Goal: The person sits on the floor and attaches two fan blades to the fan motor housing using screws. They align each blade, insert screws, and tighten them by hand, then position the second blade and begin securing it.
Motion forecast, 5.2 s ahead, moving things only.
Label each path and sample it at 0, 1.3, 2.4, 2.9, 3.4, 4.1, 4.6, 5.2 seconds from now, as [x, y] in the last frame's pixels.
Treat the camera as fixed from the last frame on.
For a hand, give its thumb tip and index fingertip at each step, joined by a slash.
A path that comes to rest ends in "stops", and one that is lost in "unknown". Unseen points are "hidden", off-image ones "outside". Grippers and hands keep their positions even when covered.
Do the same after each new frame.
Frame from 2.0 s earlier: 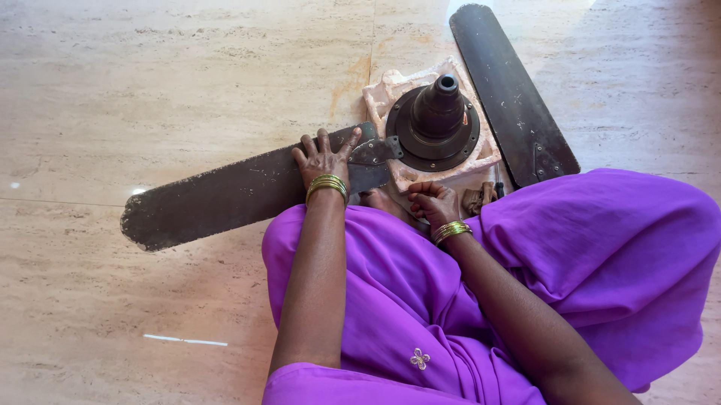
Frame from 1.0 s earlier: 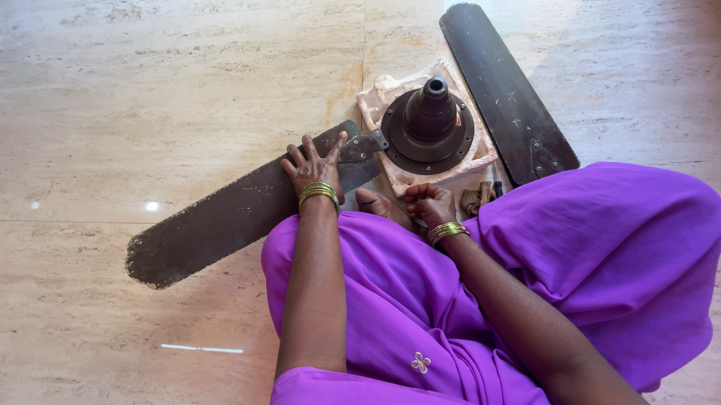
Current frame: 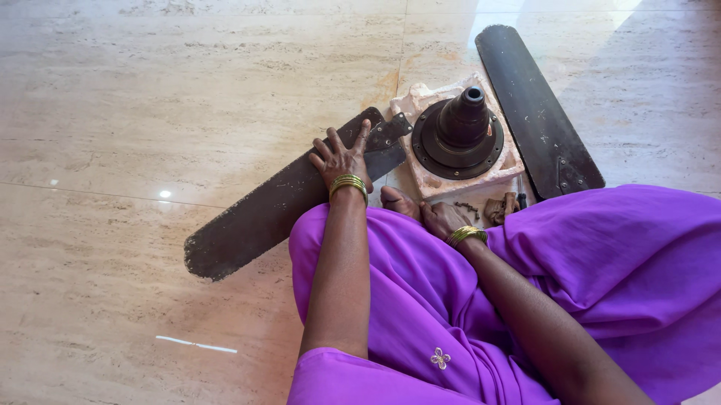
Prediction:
dark fan blade with chipped edges: [288, 198] [321, 191] [287, 204] [288, 199] [291, 210] [295, 219] stops
left hand: [361, 190]/[366, 120] [390, 177]/[433, 110] [362, 210]/[380, 141] [361, 215]/[381, 147] [372, 218]/[383, 151] [374, 223]/[376, 150] [373, 223]/[374, 156] [377, 229]/[373, 149]
right hand: [423, 201]/[431, 220] [415, 250]/[422, 250] [421, 241]/[435, 248] [421, 244]/[431, 250] [423, 246]/[430, 250] [438, 234]/[429, 230] [437, 232]/[431, 220] [433, 231]/[430, 222]

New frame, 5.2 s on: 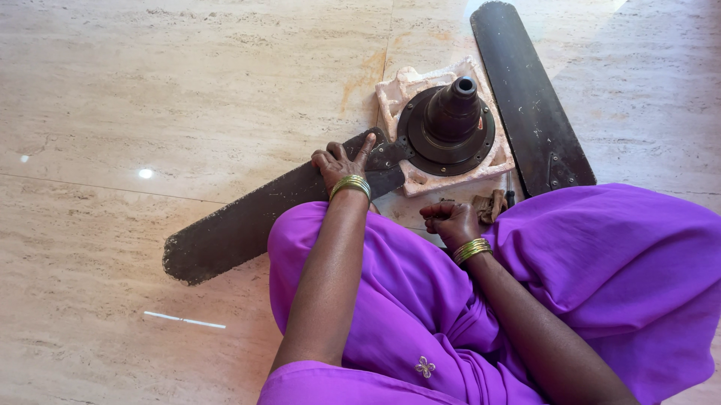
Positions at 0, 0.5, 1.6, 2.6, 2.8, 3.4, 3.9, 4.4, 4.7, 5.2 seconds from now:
small dark screw: [424, 215] [429, 183] [407, 147] [406, 149] [404, 149] [401, 150] [403, 153] [405, 150] [410, 151] [411, 152]
left hand: [369, 220]/[367, 133] [354, 179]/[365, 128] [357, 180]/[364, 129] [361, 176]/[366, 128] [360, 175]/[366, 128] [359, 179]/[367, 129] [355, 173]/[368, 128] [359, 181]/[369, 132] stops
right hand: [428, 222]/[424, 212] [433, 185]/[429, 178] [412, 142]/[414, 145] [411, 142]/[414, 145] [410, 145]/[413, 147] [405, 157]/[406, 147] [402, 157]/[404, 151] [409, 157]/[410, 150] [417, 152]/[418, 149] [417, 151]/[416, 149]

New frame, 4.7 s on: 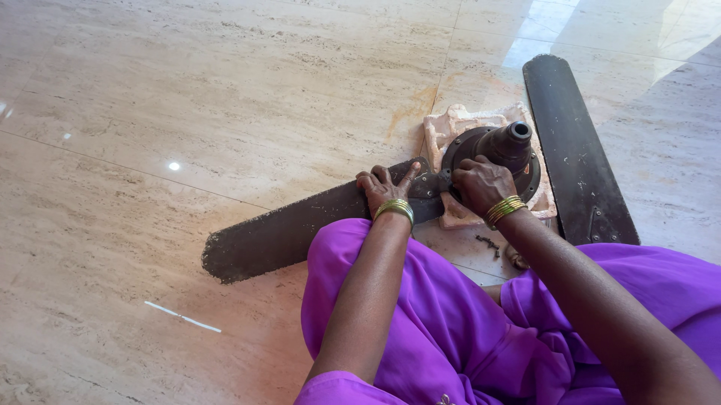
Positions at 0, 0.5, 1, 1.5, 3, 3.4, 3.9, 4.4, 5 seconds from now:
small dark screw: hidden hidden hidden hidden hidden [473, 203] [446, 166] stops
left hand: [396, 210]/[414, 161] [396, 206]/[414, 161] [397, 206]/[414, 161] [398, 208]/[413, 160] [401, 221]/[415, 161] [404, 212]/[414, 160] [436, 207]/[416, 158] [443, 205]/[415, 156] [444, 205]/[415, 156]
right hand: [458, 185]/[459, 183] [458, 184]/[457, 183] [458, 184]/[458, 184] [459, 181]/[457, 182] [480, 237]/[482, 235] [475, 197]/[474, 191] [455, 164]/[447, 166] [453, 161]/[450, 164] [459, 158]/[448, 161]

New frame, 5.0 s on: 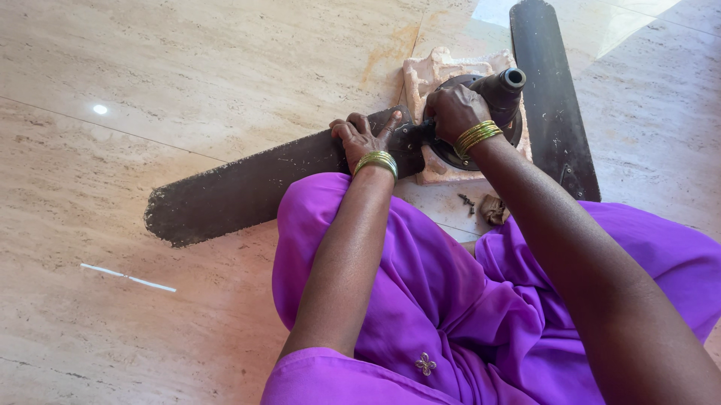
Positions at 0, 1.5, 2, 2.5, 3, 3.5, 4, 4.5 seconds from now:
dark fan blade with chipped edges: [282, 179] [287, 179] [288, 182] [298, 181] [297, 182] [294, 182] [285, 178] [288, 180]
black-handled screwdriver: hidden hidden hidden [523, 190] [519, 198] [545, 192] [523, 169] [484, 134]
left hand: [425, 165]/[397, 109] [379, 159]/[396, 112] [382, 197]/[394, 117] [382, 189]/[400, 116] [379, 181]/[402, 118] [385, 207]/[398, 119] [372, 170]/[394, 114] [377, 170]/[396, 113]
right hand: [442, 114]/[430, 118] [452, 124]/[446, 125] [525, 204]/[523, 199] [512, 211]/[518, 213] [506, 207]/[517, 209] [533, 191]/[540, 184] [515, 167]/[523, 160] [475, 130]/[481, 131]

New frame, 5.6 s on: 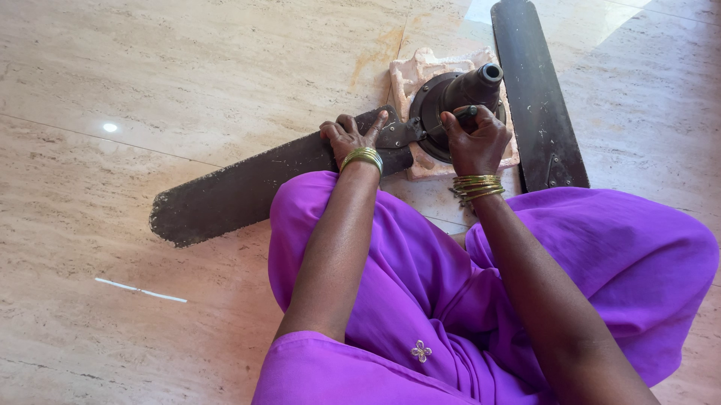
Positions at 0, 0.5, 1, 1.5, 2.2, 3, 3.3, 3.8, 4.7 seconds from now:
black-handled screwdriver: [453, 120] [448, 123] [451, 117] [449, 117] [442, 112] [440, 106] [441, 106] [431, 115] [428, 113]
right hand: [444, 114]/[454, 117] [433, 123]/[447, 104] [442, 111]/[458, 100] [440, 113]/[454, 103] [446, 118]/[442, 101] [432, 114]/[438, 103] [428, 114]/[443, 105] [436, 124]/[428, 113] [425, 117]/[426, 102]

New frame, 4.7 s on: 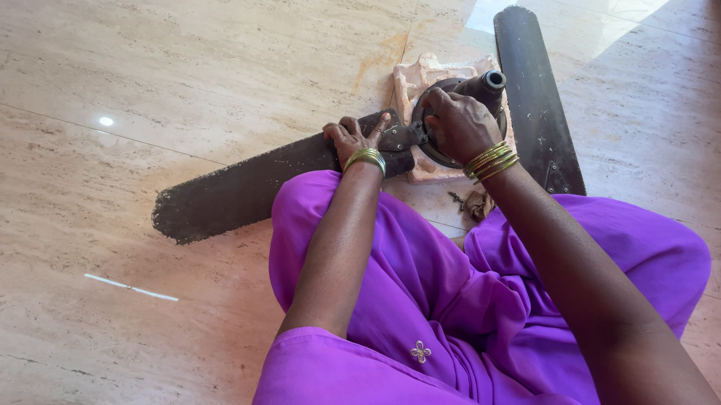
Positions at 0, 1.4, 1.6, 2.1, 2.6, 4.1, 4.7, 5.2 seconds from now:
right hand: [428, 120]/[429, 105] [430, 112]/[430, 94] [438, 118]/[427, 87] [440, 123]/[429, 90] [441, 116]/[433, 83] [431, 121]/[437, 105] [434, 118]/[432, 95] [444, 117]/[438, 95]

